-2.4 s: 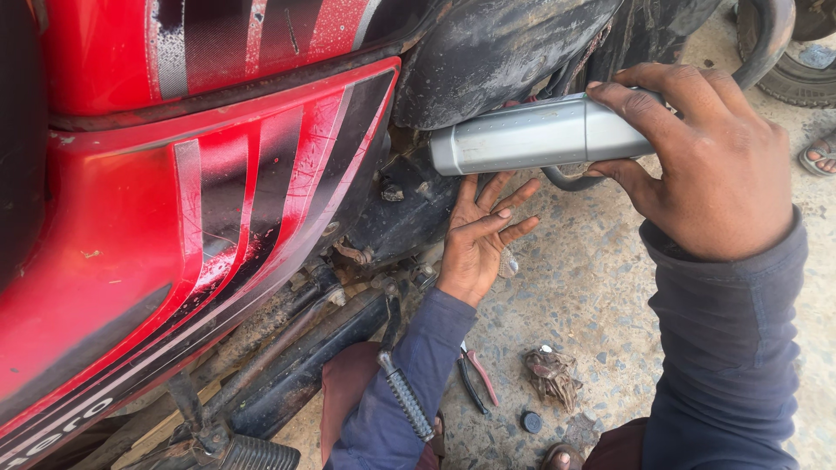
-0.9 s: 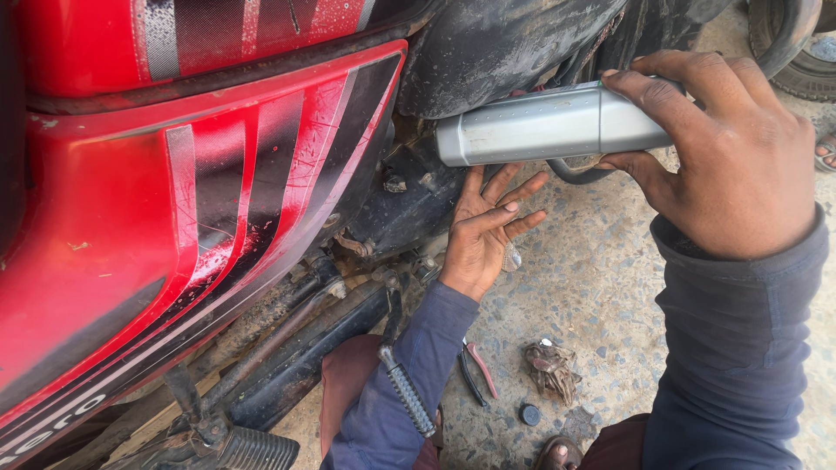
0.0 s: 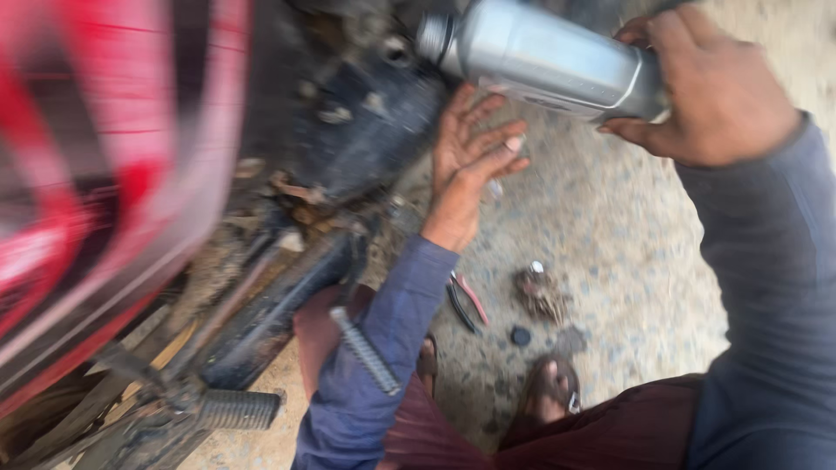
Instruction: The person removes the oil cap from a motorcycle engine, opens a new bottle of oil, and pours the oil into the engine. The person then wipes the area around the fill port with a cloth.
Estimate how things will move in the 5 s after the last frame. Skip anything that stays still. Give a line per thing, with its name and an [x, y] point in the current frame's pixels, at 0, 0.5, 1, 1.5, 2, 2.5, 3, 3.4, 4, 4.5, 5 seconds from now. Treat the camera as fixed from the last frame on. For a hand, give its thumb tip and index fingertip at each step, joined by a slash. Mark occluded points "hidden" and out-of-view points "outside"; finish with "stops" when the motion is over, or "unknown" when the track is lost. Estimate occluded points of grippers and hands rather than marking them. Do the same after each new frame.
silver oil bottle: [555, 63] [631, 200] [609, 250] [566, 270] [504, 268] [517, 270] [504, 266] [495, 272] [522, 292] [399, 255] [399, 255]
black bottle cap: [520, 336] [520, 336] [520, 336] [531, 299] [547, 245] [555, 245] [553, 238] [548, 246] [525, 265] [458, 202] hidden
dirty brown rag: [539, 295] [545, 290] [551, 278] [559, 264] [568, 247] [574, 255] [585, 259] [572, 264] [574, 196] [391, 76] [426, 94]
left hand: [514, 145]/[473, 83] [567, 241]/[547, 183] [550, 291]/[552, 232] [516, 311]/[509, 260] [482, 296]/[480, 250] [496, 295]/[497, 247] [490, 287]/[488, 241] [491, 289]/[488, 243] [494, 277]/[495, 237] [536, 347]/[538, 319] [550, 311]/[539, 262]
right hand: [615, 130]/[637, 39] [553, 304]/[528, 265] [546, 291]/[534, 281] [520, 338]/[506, 331] [546, 262]/[526, 234] [542, 254]/[531, 237] [547, 247]/[533, 213] [535, 250]/[526, 220] [555, 200]/[555, 160] [395, 108]/[406, 51] [467, 98]/[433, 91]

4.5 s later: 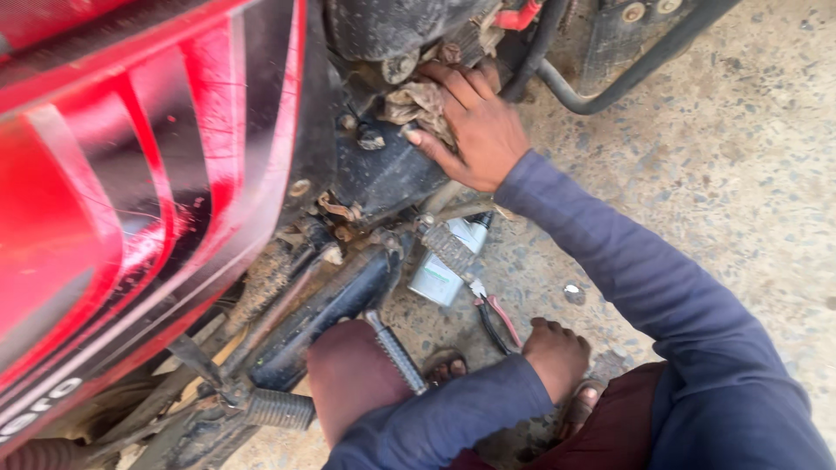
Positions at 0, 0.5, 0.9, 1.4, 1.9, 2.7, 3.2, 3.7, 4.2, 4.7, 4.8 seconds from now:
dirty brown rag: [418, 108] [457, 120] [520, 125] [446, 223] [509, 168] [529, 214] [538, 250] [545, 255] [477, 206] [468, 168] [466, 167]
black oil filler cap with dipstick: [370, 138] [370, 138] [370, 138] [370, 138] [522, 190] [584, 123] [476, 61] [437, 80] [453, 77] [421, 94] [418, 96]
left hand: [569, 369]/[571, 339] [577, 326]/[565, 278] [486, 210]/[471, 170] [431, 219]/[441, 202] [495, 197]/[496, 190] [517, 211]/[520, 200] [522, 224]/[529, 233] [527, 223]/[534, 233] [478, 159]/[458, 180] [448, 75]/[406, 85] [435, 75]/[409, 86]
right hand: [424, 136]/[433, 87] [490, 125]/[459, 120] [526, 143]/[539, 122] [367, 168]/[370, 120] [535, 196]/[519, 175] [550, 128]/[577, 92] [439, 79]/[493, 49] [426, 101]/[427, 65] [416, 104]/[445, 70] [552, 379]/[570, 329] [561, 416]/[576, 366]

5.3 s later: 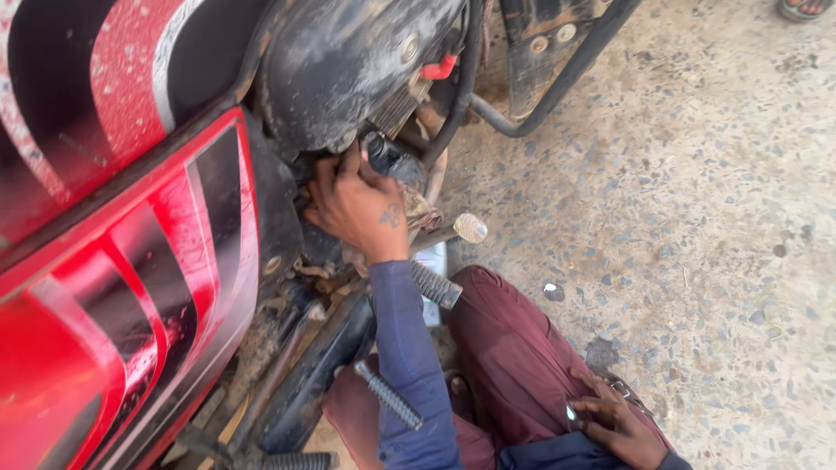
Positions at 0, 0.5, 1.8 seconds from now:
pale green phone: [572, 413] [594, 413] [591, 413]
left hand: [368, 159]/[361, 143] [378, 138]/[355, 140] [369, 152]/[357, 132]
right hand: [583, 427]/[562, 404] [595, 423]/[588, 400] [582, 436]/[565, 374]

